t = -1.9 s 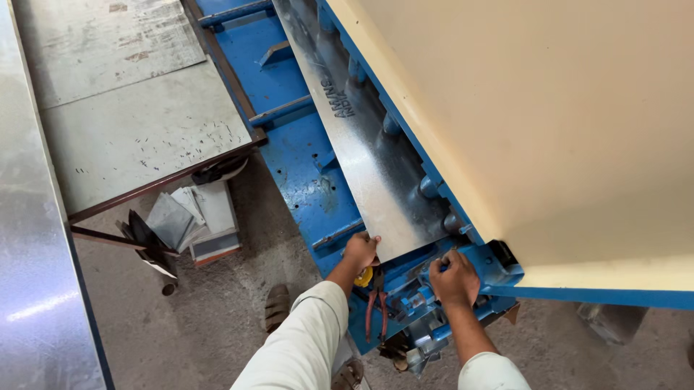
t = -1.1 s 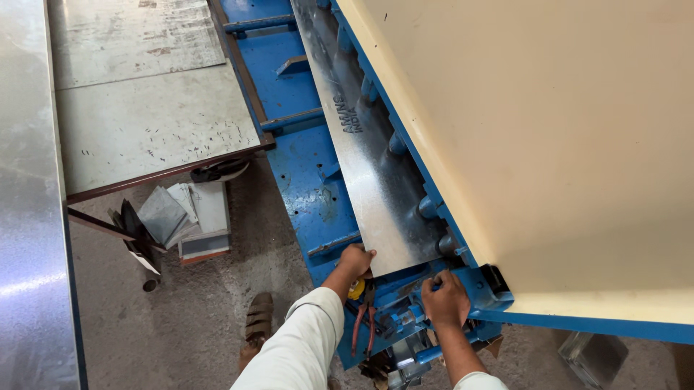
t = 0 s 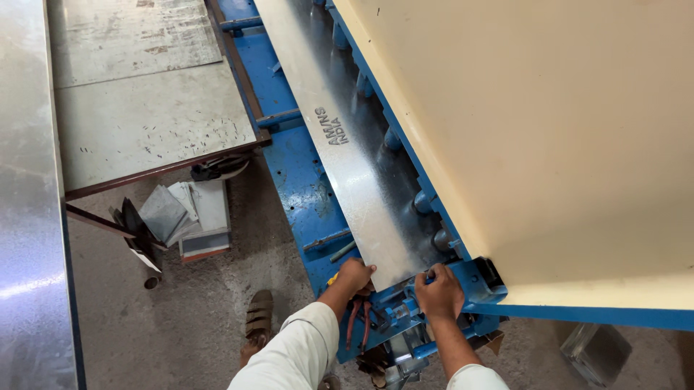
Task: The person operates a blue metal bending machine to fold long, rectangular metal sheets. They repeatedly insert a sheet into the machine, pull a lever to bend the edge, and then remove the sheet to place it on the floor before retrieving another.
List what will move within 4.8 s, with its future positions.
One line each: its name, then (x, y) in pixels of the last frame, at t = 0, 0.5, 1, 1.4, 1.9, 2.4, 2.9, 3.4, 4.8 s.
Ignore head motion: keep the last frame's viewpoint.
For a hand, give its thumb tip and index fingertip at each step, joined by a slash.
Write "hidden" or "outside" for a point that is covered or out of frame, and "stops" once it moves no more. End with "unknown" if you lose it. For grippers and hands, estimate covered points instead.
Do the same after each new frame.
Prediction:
long galvanized metal sheet with printed logo: (352, 146) (346, 146) (347, 135) (362, 149) (365, 153) (359, 144) (357, 133) (357, 123) (359, 119)
left hand: (375, 265)/(372, 273) (362, 260)/(362, 264) (367, 249)/(364, 244) (369, 240)/(366, 237) (367, 241)/(363, 246) (365, 242)/(356, 251) (364, 243)/(355, 251) (369, 242)/(360, 251) (375, 235)/(364, 244)
right hand: (424, 273)/(429, 278) (413, 268)/(419, 269) (415, 262)/(421, 267) (419, 260)/(425, 266) (418, 261)/(424, 267) (417, 260)/(423, 267) (418, 262)/(424, 264) (418, 262)/(425, 263) (446, 255)/(446, 267)

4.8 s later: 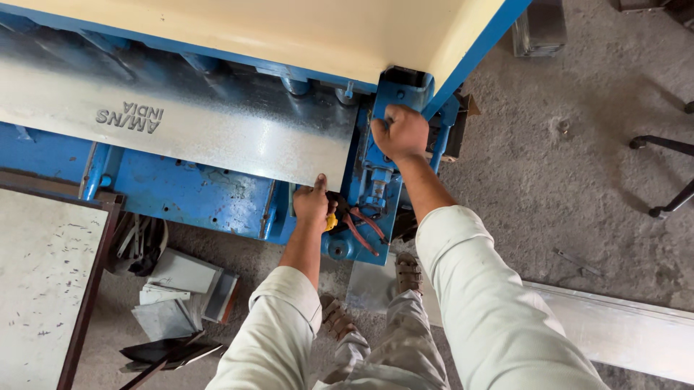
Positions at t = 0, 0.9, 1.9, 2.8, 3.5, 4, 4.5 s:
long galvanized metal sheet with printed logo: (179, 119) (183, 122) (198, 124) (204, 132) (253, 131) (252, 131) (229, 129)
left hand: (322, 174)/(324, 190) (326, 178)/(329, 193) (327, 177)/(329, 194) (336, 183)/(336, 191) (335, 174)/(338, 184) stops

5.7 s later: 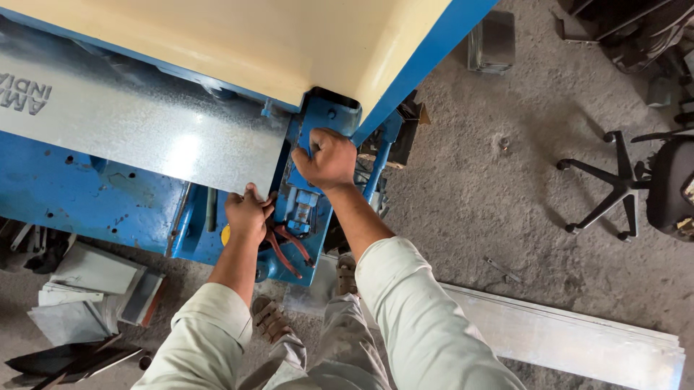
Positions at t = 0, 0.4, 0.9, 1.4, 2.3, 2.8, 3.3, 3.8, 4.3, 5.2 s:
long galvanized metal sheet with printed logo: (146, 119) (137, 122) (122, 118) (137, 126) (118, 132) (142, 174) (149, 225) (119, 245) (171, 335) outside
left hand: (251, 186)/(252, 189) (250, 186)/(249, 191) (258, 184)/(258, 190) (260, 188)/(262, 187) (260, 196)/(262, 199) (246, 251)/(250, 253) (227, 287)/(236, 286) (207, 358)/(214, 348) outside outside
right hand: (303, 149)/(320, 156) (300, 149)/(318, 156) (305, 150)/(323, 157) (299, 154)/(319, 160) (306, 181)/(321, 181) (311, 176)/(325, 180) (313, 171)/(326, 176) (340, 165)/(349, 166) (427, 384)/outside outside

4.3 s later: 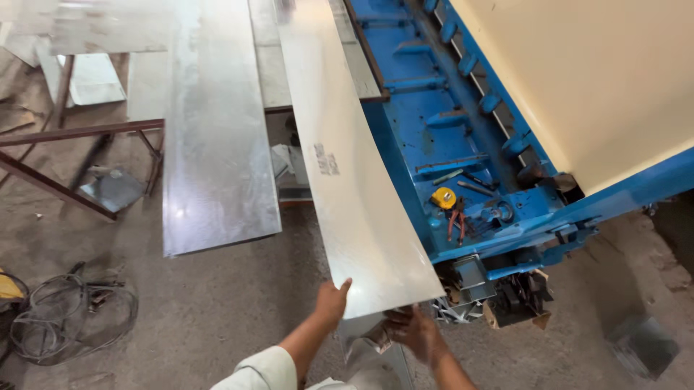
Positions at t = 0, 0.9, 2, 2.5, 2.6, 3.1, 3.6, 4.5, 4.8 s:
long galvanized metal sheet with printed logo: (342, 163) outside outside outside outside outside (369, 280) stops
left hand: (349, 279)/(350, 287) outside outside outside outside outside outside outside outside
right hand: (420, 300)/(397, 303) outside outside outside outside outside outside outside outside

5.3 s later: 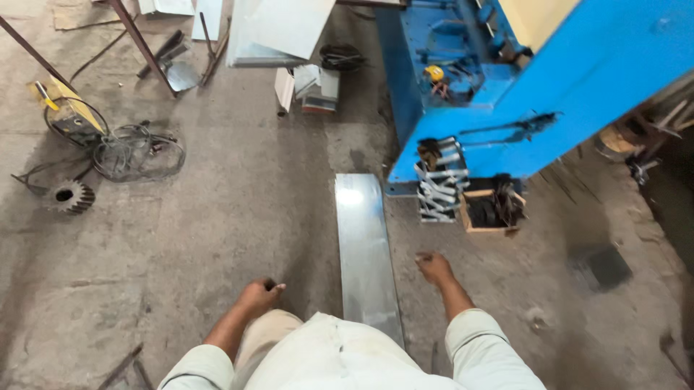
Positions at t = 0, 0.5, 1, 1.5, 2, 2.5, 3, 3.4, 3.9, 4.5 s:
long galvanized metal sheet: (287, 22) (287, 22) (287, 22) (310, 1) (312, 15) (338, 2) (400, 3) (411, 6) (419, 9) (420, 9)
left hand: (284, 285)/(276, 288) (265, 132)/(260, 139) (275, 63)/(268, 68) (273, 22)/(251, 12) (277, 24)/(269, 39) (324, 17)/(316, 27) (399, 32)/(397, 39) (411, 39)/(406, 45) (426, 36)/(421, 43) (424, 37)/(420, 43)
right hand: (411, 256)/(414, 252) (357, 176)/(357, 175) (350, 86)/(347, 91) (334, 47)/(334, 58) (333, 31)/(332, 44) (381, 22)/(382, 32) (455, 28)/(454, 34) (456, 23)/(457, 28) stops

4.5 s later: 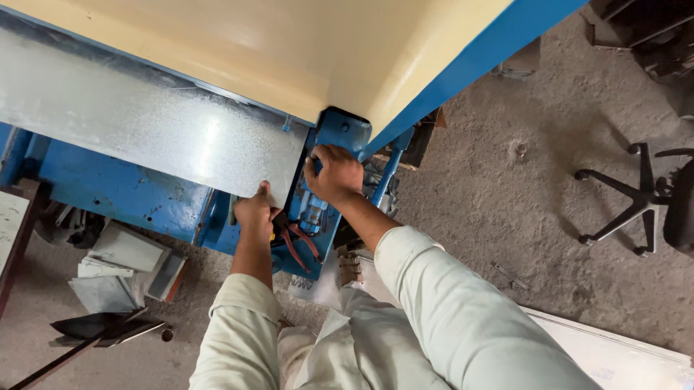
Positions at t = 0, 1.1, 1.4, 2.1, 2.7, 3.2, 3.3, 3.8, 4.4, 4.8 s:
long galvanized metal sheet: (152, 119) (144, 124) (149, 124) (144, 124) (137, 121) (131, 125) (136, 123) (148, 120) (150, 121) (138, 120)
left hand: (266, 182)/(265, 185) (261, 183)/(261, 186) (258, 180)/(259, 183) (256, 176)/(264, 185) (266, 185)/(268, 184) (275, 190)/(271, 187) (276, 190)/(272, 190) (277, 190)/(270, 189) (277, 195)/(267, 186) (276, 197)/(268, 192)

